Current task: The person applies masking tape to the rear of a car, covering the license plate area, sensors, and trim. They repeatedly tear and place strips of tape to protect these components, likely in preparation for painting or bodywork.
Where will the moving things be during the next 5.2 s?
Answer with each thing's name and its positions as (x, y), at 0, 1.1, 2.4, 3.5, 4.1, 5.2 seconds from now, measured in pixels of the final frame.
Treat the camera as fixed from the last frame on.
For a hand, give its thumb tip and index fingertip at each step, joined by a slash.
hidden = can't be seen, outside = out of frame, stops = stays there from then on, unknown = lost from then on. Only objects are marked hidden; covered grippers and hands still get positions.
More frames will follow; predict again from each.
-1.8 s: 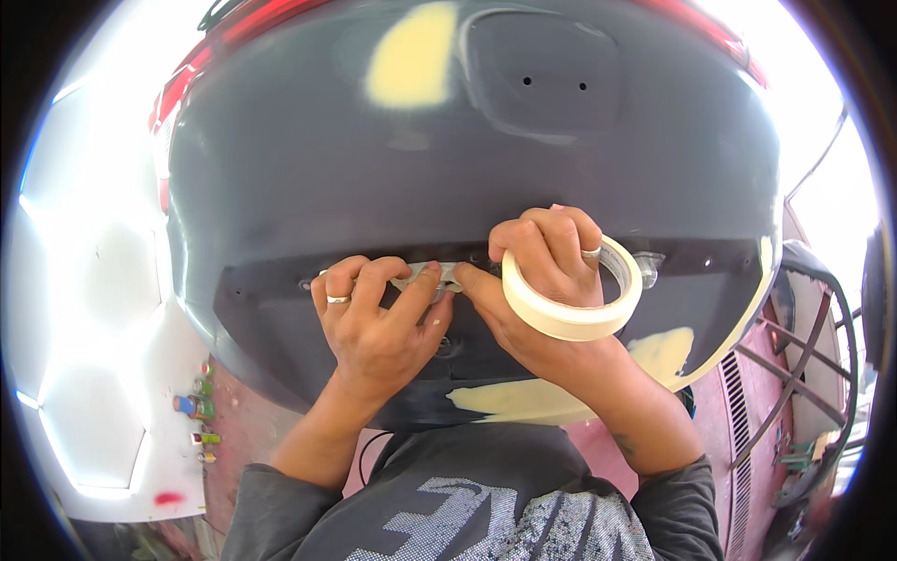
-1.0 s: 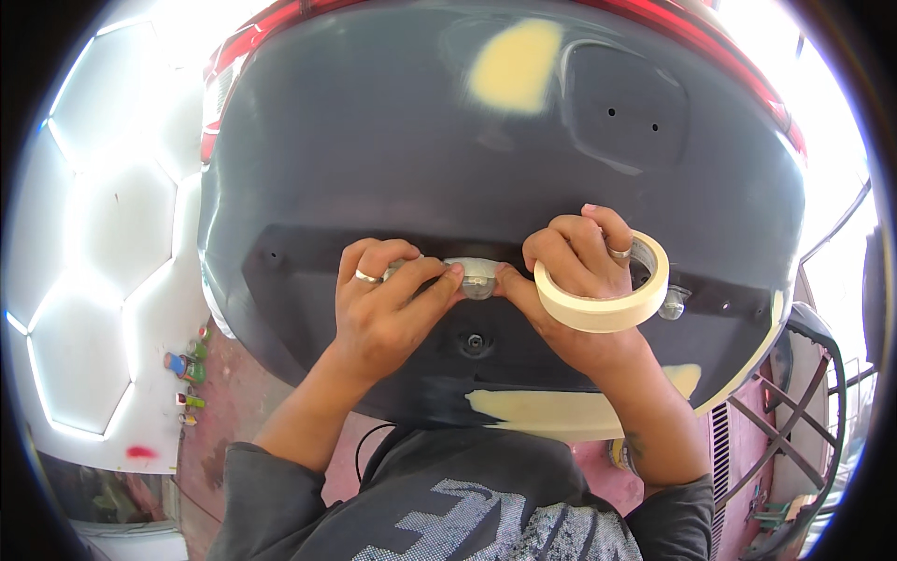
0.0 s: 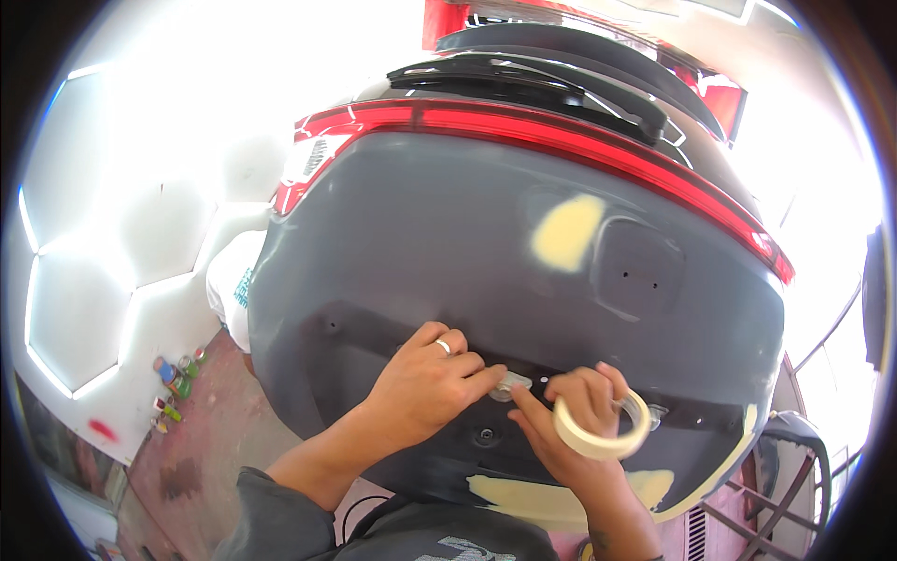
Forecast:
roll of cream masking tape: (601, 424) (583, 450) (584, 479) (639, 456) (752, 399) (616, 401)
short strip of masking tape: hidden hidden hidden (599, 472) (527, 451) (504, 384)
left hand: (472, 387)/(494, 372) (553, 488)/(569, 446) (549, 510)/(562, 478) (569, 474)/(557, 464) (484, 450)/(468, 445) (483, 368)/(470, 370)
right hand: (530, 413)/(521, 395) (554, 483)/(625, 424) (546, 506)/(576, 470) (637, 473)/(664, 437) (759, 408)/(784, 393) (541, 403)/(533, 387)

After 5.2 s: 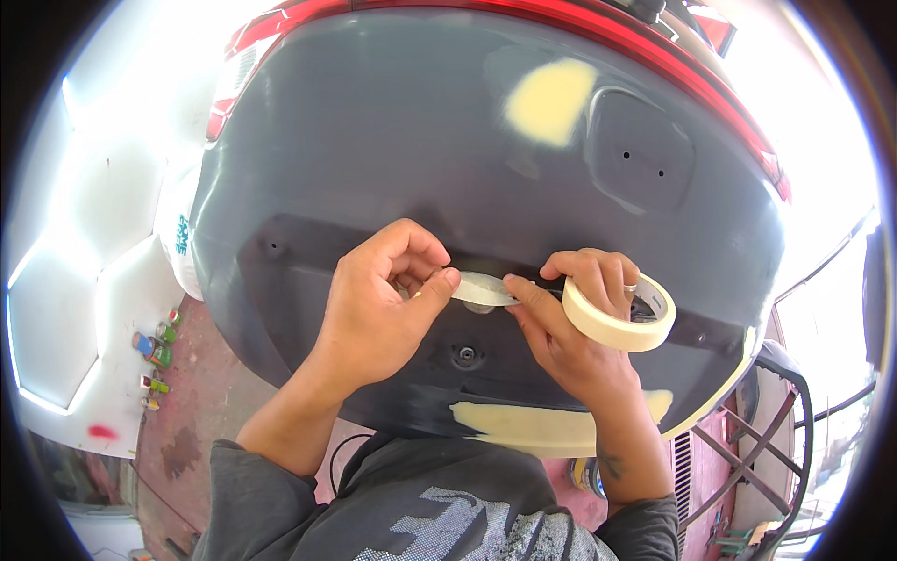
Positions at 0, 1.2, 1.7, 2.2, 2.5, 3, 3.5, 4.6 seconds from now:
roll of cream masking tape: (619, 310) (578, 355) (604, 357) (611, 352) (595, 356) (580, 350) (621, 350) (592, 331)
left hand: (455, 270)/(438, 273) (440, 312)/(455, 294) (435, 301)/(448, 291) (437, 295)/(452, 288) (445, 301)/(451, 294) (453, 313)/(453, 307) (431, 299)/(439, 292) (449, 300)/(450, 282)
right hand: (528, 311)/(518, 291) (506, 325)/(506, 313) (531, 322)/(530, 317) (543, 315)/(540, 314) (532, 319)/(533, 324) (504, 322)/(512, 317) (532, 322)/(534, 309) (505, 320)/(523, 302)

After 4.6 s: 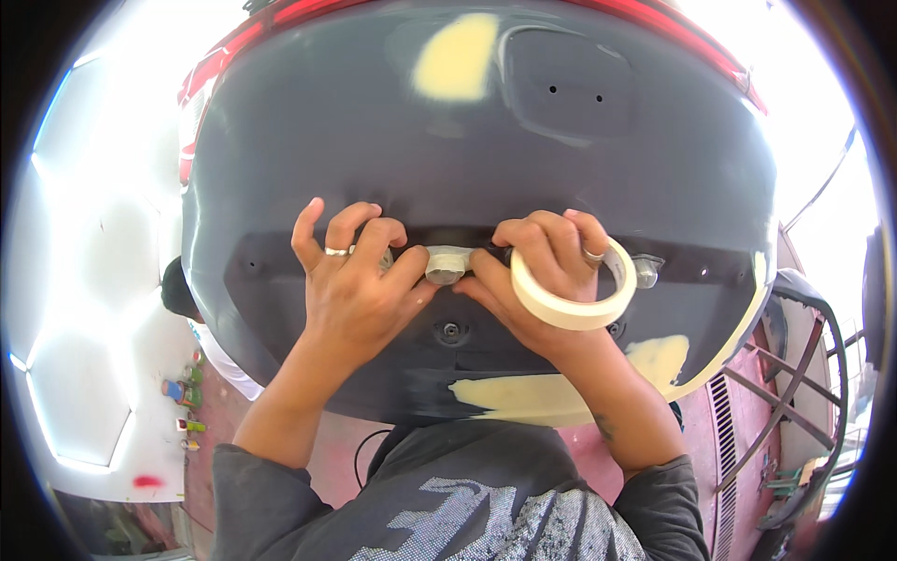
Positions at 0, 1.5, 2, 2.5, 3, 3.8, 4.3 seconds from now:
roll of cream masking tape: (573, 283) (552, 334) (641, 345) (547, 344) (558, 367) (569, 373) (561, 385)
left hand: (423, 279)/(414, 261) (437, 298)/(428, 257) (459, 297)/(437, 265) (490, 388)/(487, 326) (525, 409)/(534, 366) (531, 400)/(533, 373) (529, 380)/(539, 376)
right hand: (480, 288)/(491, 266) (459, 327)/(472, 280) (522, 399)/(578, 348) (531, 398)/(635, 299) (535, 409)/(554, 346) (539, 416)/(552, 358) (532, 440)/(540, 368)

